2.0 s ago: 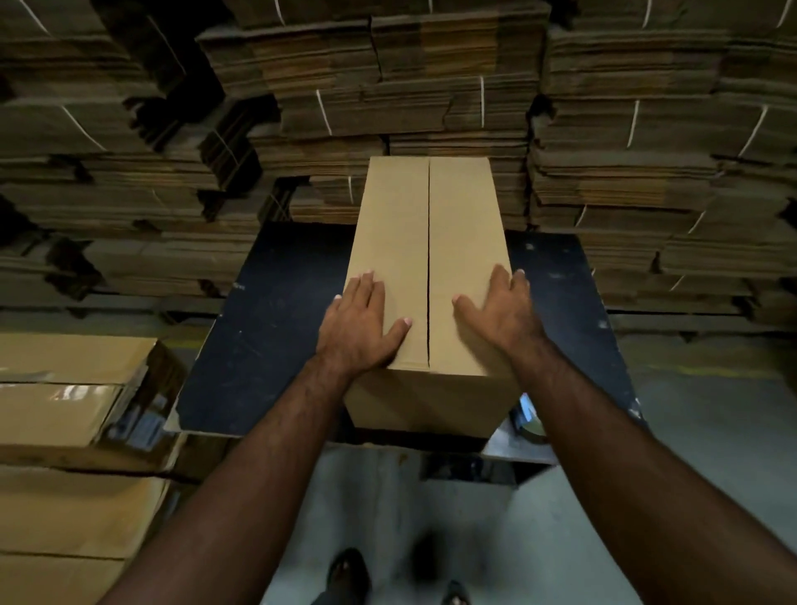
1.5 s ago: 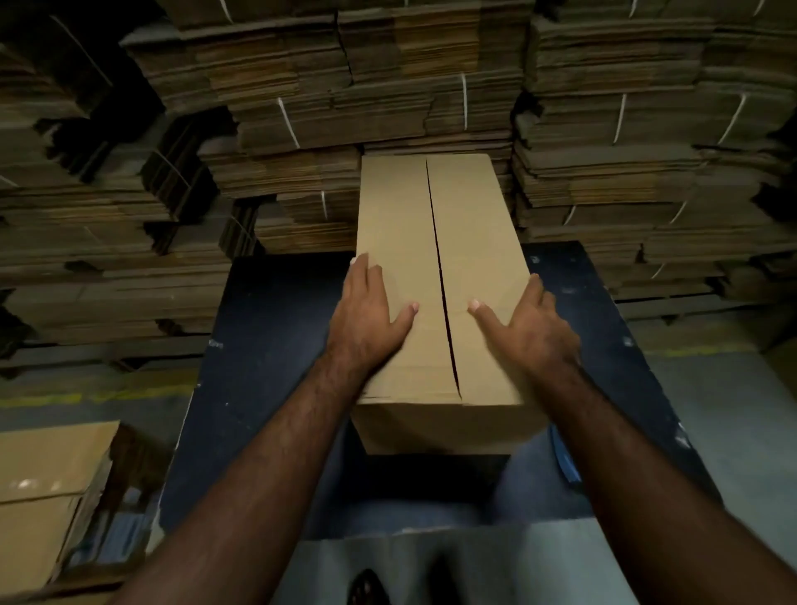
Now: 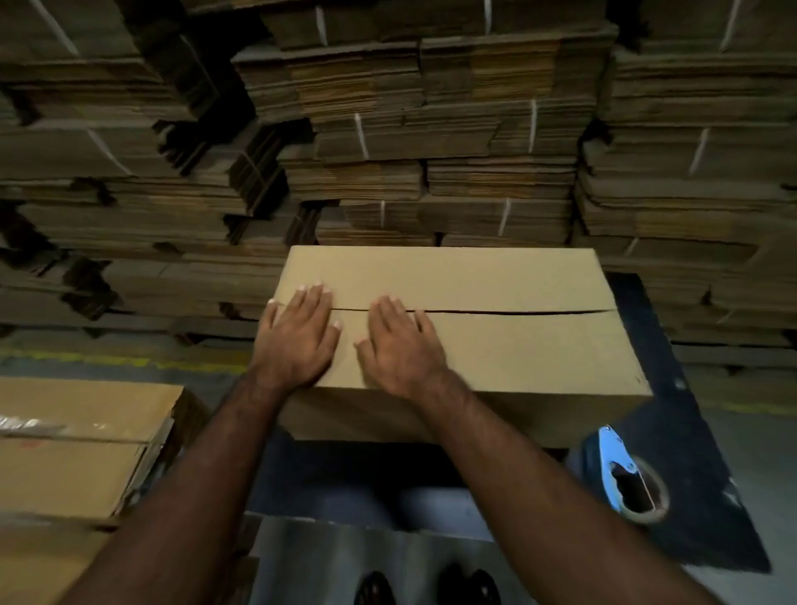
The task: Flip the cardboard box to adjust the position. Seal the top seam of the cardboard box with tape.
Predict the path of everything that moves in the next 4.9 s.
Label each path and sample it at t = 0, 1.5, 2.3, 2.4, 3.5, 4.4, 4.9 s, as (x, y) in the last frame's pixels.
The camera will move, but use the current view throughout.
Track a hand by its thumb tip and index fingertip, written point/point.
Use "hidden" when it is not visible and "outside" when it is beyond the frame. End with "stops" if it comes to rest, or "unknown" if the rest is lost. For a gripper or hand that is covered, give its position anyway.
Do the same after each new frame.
long brown cardboard box: (455, 339) (404, 333) (472, 361) (472, 361) (472, 361) (461, 350) (451, 358)
blue tape dispenser with clear tape roll: (626, 476) (691, 439) (442, 285) (420, 290) (381, 298) (340, 304) (379, 310)
left hand: (337, 322)/(327, 290) (569, 389)/(529, 321) (384, 240)/(403, 261) (358, 258)/(377, 269) (278, 298)/(277, 305) (282, 311)/(283, 273) (304, 324)/(288, 281)
right hand: (358, 337)/(374, 299) (681, 430)/(715, 425) (424, 304)/(428, 253) (401, 311)/(405, 258) (367, 315)/(368, 277) (329, 316)/(318, 270) (363, 321)/(355, 283)

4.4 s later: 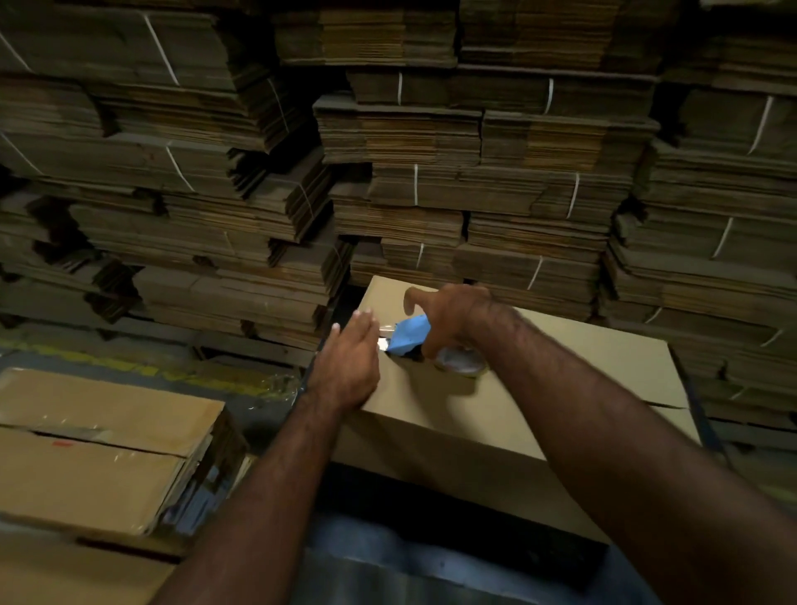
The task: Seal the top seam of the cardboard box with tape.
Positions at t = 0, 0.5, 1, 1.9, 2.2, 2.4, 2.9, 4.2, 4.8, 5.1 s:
long brown cardboard box: (511, 399) (499, 406) (493, 413) (479, 408) (473, 404) (451, 395) (466, 396) (443, 387) (436, 389) (415, 383)
blue tape dispenser with clear tape roll: (433, 343) (472, 353) (555, 376) (620, 408) (612, 409) (576, 392) (567, 385) (587, 384) (636, 408) (601, 401)
left hand: (372, 343)/(374, 307) (395, 358)/(377, 314) (411, 361)/(408, 326) (509, 406)/(475, 347) (559, 451)/(509, 370) (523, 427)/(473, 354) (396, 324)/(353, 307) (547, 450)/(490, 355) (627, 460)/(559, 365) (590, 451)/(536, 359)
right hand: (425, 354)/(412, 308) (458, 363)/(447, 325) (534, 390)/(522, 347) (606, 424)/(585, 375) (598, 419)/(578, 372) (564, 404)/(549, 358) (553, 394)/(541, 353) (575, 399)/(557, 351) (626, 420)/(605, 373) (595, 410)/(583, 365)

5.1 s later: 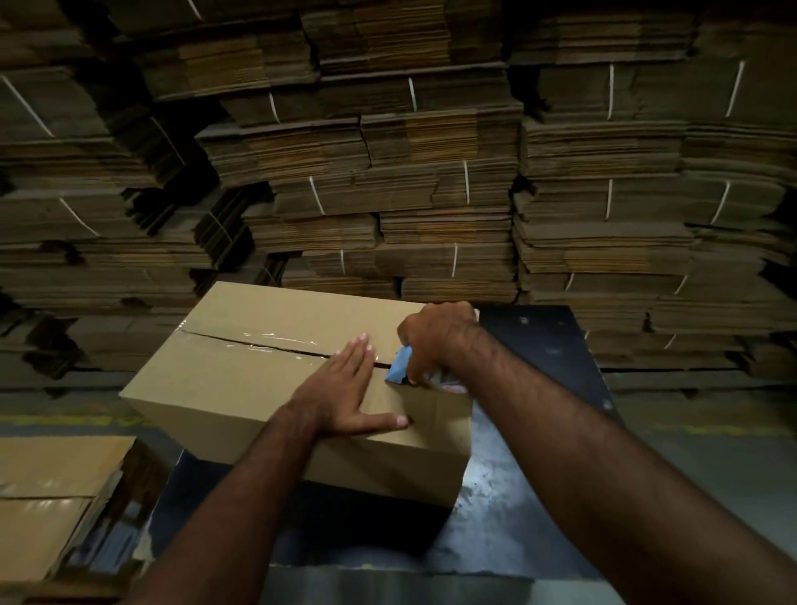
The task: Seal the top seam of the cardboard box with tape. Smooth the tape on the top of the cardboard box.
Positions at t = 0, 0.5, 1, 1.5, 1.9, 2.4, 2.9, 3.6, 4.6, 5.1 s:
long brown cardboard box: (311, 384) (312, 385) (313, 387) (316, 389) (310, 387) (321, 380) (334, 376) (348, 379) (339, 393) (326, 393)
blue tape dispenser with clear tape roll: (421, 369) (471, 364) (466, 366) (465, 367) (476, 366) (530, 380) (549, 395) (570, 481) (544, 481) (544, 481)
left hand: (407, 417)/(375, 342) (415, 415)/(374, 344) (426, 415)/(390, 350) (421, 412)/(367, 355) (479, 431)/(409, 351) (487, 403)/(468, 348) (489, 407)/(489, 369) (518, 402)/(505, 354) (481, 394)/(467, 354) (294, 359)/(272, 332)
right hand: (410, 378)/(408, 339) (456, 379)/(443, 341) (451, 378)/(441, 339) (450, 380)/(439, 342) (459, 385)/(446, 343) (516, 391)/(497, 347) (534, 402)/(522, 361) (543, 498)/(558, 454) (500, 343)/(488, 355) (344, 370)/(352, 338)

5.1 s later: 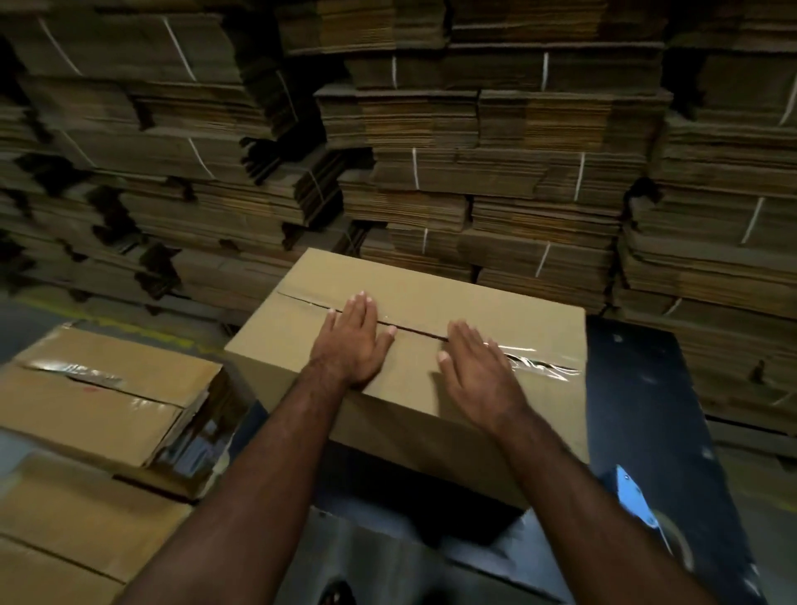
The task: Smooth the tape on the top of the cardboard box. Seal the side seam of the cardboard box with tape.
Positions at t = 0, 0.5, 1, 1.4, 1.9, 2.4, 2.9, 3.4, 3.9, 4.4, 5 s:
long brown cardboard box: (417, 368) (429, 351) (430, 354) (435, 347) (445, 387) (436, 360) (456, 348) (433, 349) (434, 348) (431, 355) (433, 364)
blue tape dispenser with clear tape roll: (648, 518) (648, 518) (648, 518) (648, 518) (648, 518) (648, 518) (648, 518) (637, 514) (641, 514) (644, 454) (471, 447)
left hand: (391, 328)/(372, 296) (313, 297)/(279, 279) (266, 290)/(275, 300) (286, 282)/(280, 288) (359, 271)/(342, 246) (398, 352)/(373, 314) (415, 357)/(393, 313) (449, 451)/(450, 404) (441, 465)/(451, 401) (419, 469)/(454, 400) (384, 356)/(412, 407)
right hand: (445, 349)/(453, 319) (347, 322)/(380, 301) (279, 307)/(293, 278) (311, 288)/(341, 260) (426, 288)/(452, 269) (497, 316)/(542, 296) (502, 377)/(541, 357) (620, 514)/(642, 512) (609, 515)/(651, 509) (664, 484)/(675, 427) (460, 435)/(460, 454)

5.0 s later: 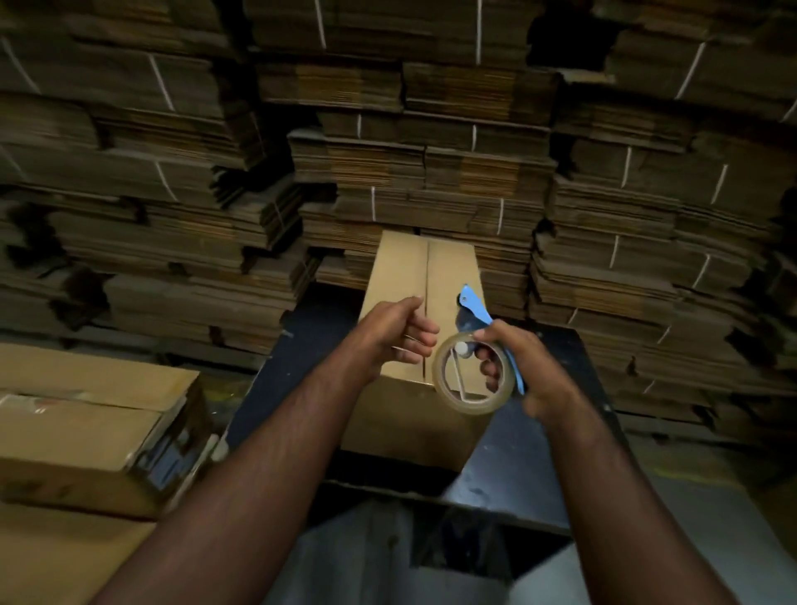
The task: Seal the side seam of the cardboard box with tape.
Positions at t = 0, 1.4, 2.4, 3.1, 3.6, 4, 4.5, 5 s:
long brown cardboard box: (421, 343) (421, 343) (421, 343) (421, 343) (408, 335) (412, 337) (411, 329) (409, 330)
blue tape dispenser with clear tape roll: (478, 353) (468, 375) (435, 363) (402, 369) (401, 369) (403, 367) (440, 372) (466, 375)
left hand: (420, 296)/(436, 334) (428, 342)/(430, 353) (337, 351)/(343, 354) (320, 355)/(320, 363) (320, 371)/(323, 336) (339, 379)/(346, 348) (336, 369)/(344, 341) (357, 390)/(372, 355)
right hand: (476, 338)/(477, 348) (459, 380)/(460, 346) (440, 378)/(428, 332) (393, 368)/(389, 338) (385, 367)/(383, 339) (388, 370)/(372, 338) (424, 372)/(410, 340) (450, 379)/(435, 346)

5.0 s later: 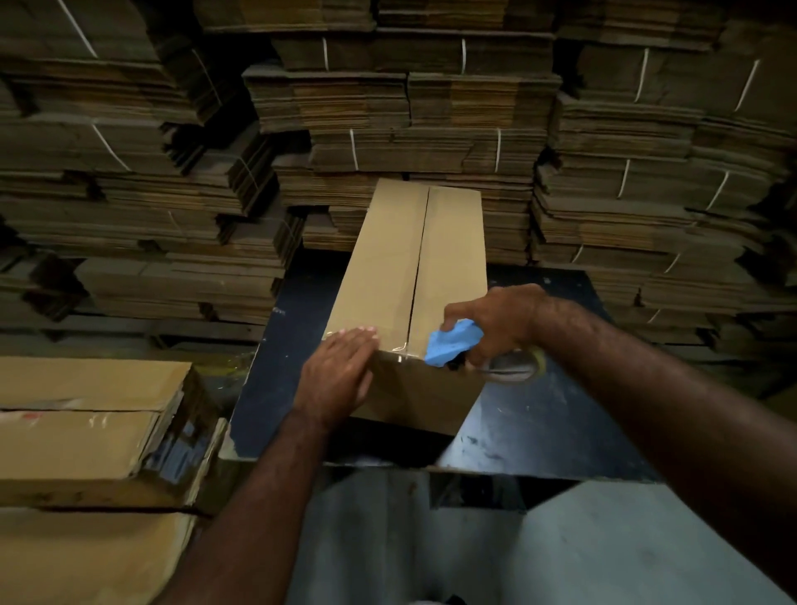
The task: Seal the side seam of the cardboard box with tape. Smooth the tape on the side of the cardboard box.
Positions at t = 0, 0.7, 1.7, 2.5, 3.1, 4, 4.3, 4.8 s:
long brown cardboard box: (411, 302) (408, 303) (411, 299) (413, 301) (432, 291) (418, 287) (419, 293) (424, 299)
blue tape dispenser with clear tape roll: (479, 351) (514, 358) (549, 376) (557, 407) (599, 417) (594, 422) stops
left hand: (362, 381)/(374, 341) (396, 394)/(412, 351) (456, 403)/(476, 355) (478, 380)/(477, 357) (493, 381)/(495, 349) (453, 390)/(484, 352) (462, 389)/(483, 352) (304, 354)/(340, 377)
right hand: (465, 367)/(444, 327) (501, 375)/(480, 331) (540, 389)/(519, 345) (548, 423)/(544, 385) (576, 413)/(588, 409) (507, 361)/(506, 347) (524, 355)/(530, 344) (347, 329)/(351, 304)

